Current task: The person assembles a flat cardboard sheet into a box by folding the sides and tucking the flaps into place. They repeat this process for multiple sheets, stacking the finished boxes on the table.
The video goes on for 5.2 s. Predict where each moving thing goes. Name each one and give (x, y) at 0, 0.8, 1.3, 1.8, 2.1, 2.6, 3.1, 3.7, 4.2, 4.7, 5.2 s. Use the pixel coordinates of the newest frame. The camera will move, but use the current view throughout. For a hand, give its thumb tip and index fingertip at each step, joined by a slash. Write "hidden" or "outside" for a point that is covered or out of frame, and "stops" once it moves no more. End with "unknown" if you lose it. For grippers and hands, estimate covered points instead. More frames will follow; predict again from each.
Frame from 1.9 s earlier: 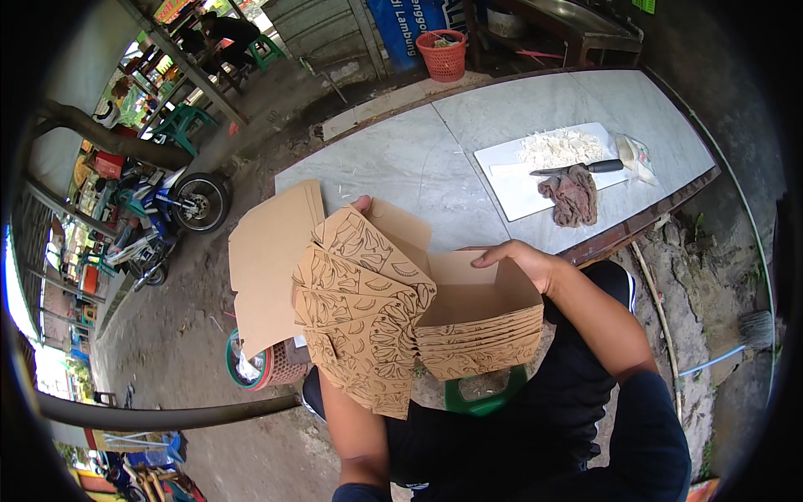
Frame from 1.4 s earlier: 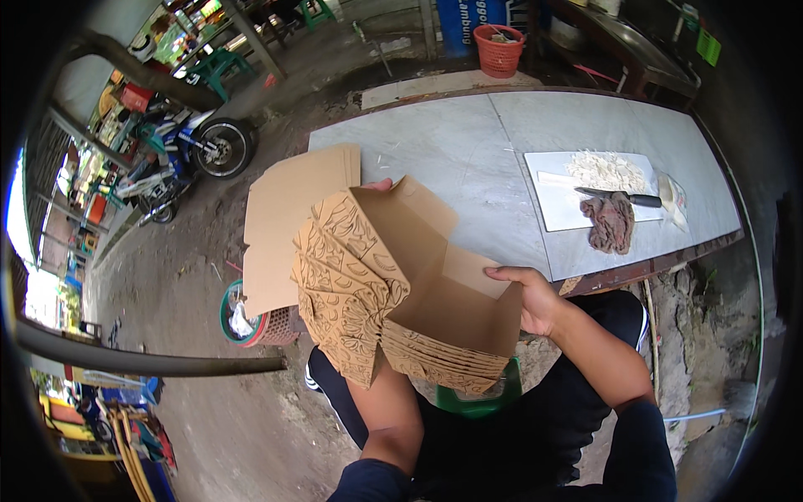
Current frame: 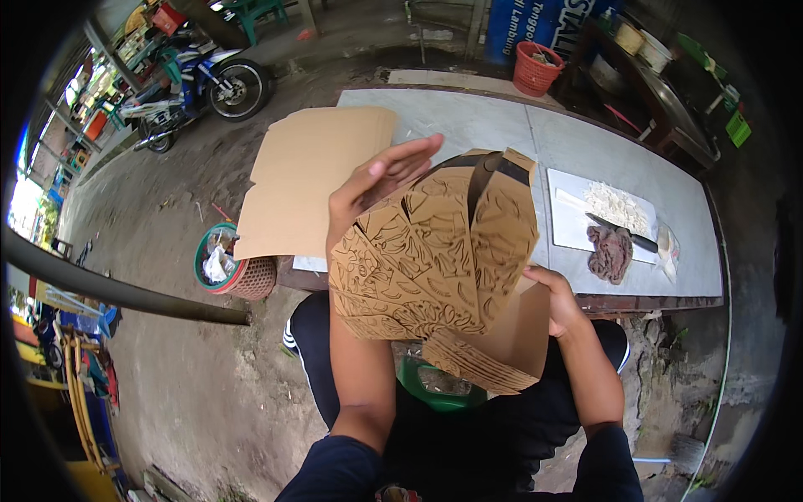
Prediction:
stack of nested cardboard boxes: (445, 266) (515, 136) (508, 136) (502, 135) (502, 135) (502, 135) (502, 135) (505, 138) (504, 117) (575, 129) (579, 132)
flat die-cut cardboard sheet: (307, 178) (307, 178) (307, 178) (306, 185) (302, 187) (299, 161) (434, 268) (481, 263) (477, 247) (499, 223) (490, 225)
left hand: (373, 158)/(419, 138) (466, 244)/(456, 224) (478, 244)/(471, 223) (261, 227)/(242, 215) (251, 226)/(236, 220) (250, 223)/(241, 203) (356, 255)/(357, 238) (431, 251)/(423, 225) (486, 354)/(515, 299) (466, 312)/(490, 286) (479, 303)/(489, 274)
right hand: (525, 263)/(498, 262) (545, 178)/(537, 168) (553, 171)/(558, 165) (374, 227)/(385, 201) (371, 210)/(388, 185) (399, 174)/(409, 147) (526, 261)/(521, 242) (521, 212)/(524, 189) (525, 173)/(516, 167) (579, 168)/(576, 163) (547, 217)/(554, 201)

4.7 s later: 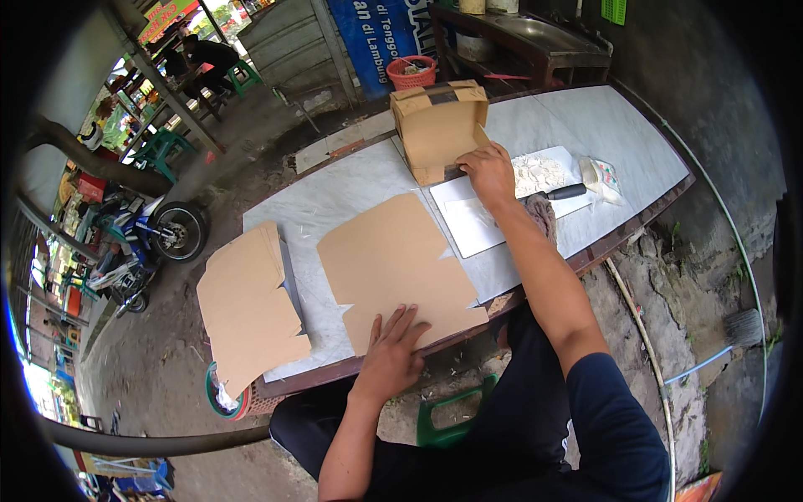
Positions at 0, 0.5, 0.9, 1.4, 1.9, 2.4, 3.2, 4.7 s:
flat die-cut cardboard sheet: (394, 274) (394, 273) (382, 277) (382, 278) (381, 279) (377, 277) (375, 275) (376, 265)
left hand: (417, 356)/(426, 325) (429, 341)/(423, 314) (431, 340)/(402, 306) (447, 325)/(425, 291) (433, 317)/(429, 287) (399, 303)/(401, 275) (378, 314)/(353, 292) (394, 327)/(368, 299)
right hand: (465, 165)/(460, 162) (447, 236)/(448, 216) (454, 302)/(457, 275) (442, 289)/(447, 262) (443, 311)/(453, 266) (412, 336)/(417, 288) (429, 294)/(417, 267) (391, 320)/(388, 279)

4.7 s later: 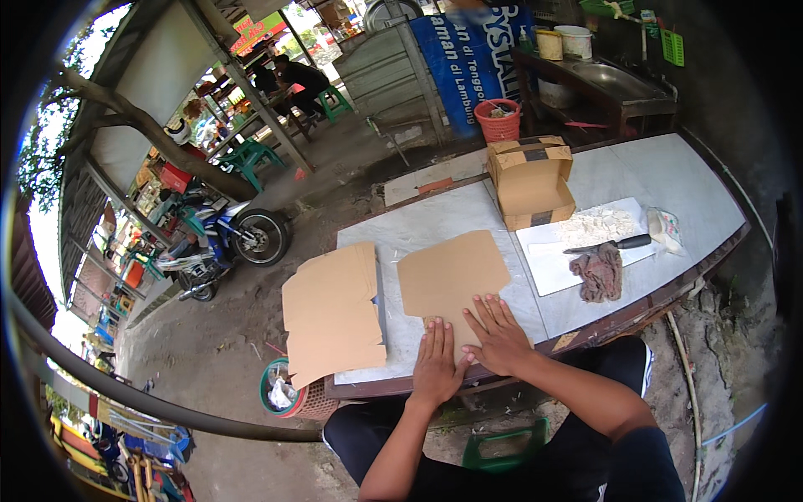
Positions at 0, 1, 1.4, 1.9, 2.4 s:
left hand: (466, 353)/(446, 324) (493, 355)/(490, 331) (499, 351)/(491, 329) (492, 344)/(489, 330) (476, 350)/(476, 336)
right hand: (465, 346)/(467, 309) (524, 342)/(532, 324) (525, 339)/(525, 321) (514, 349)/(514, 340) (504, 350)/(503, 333)

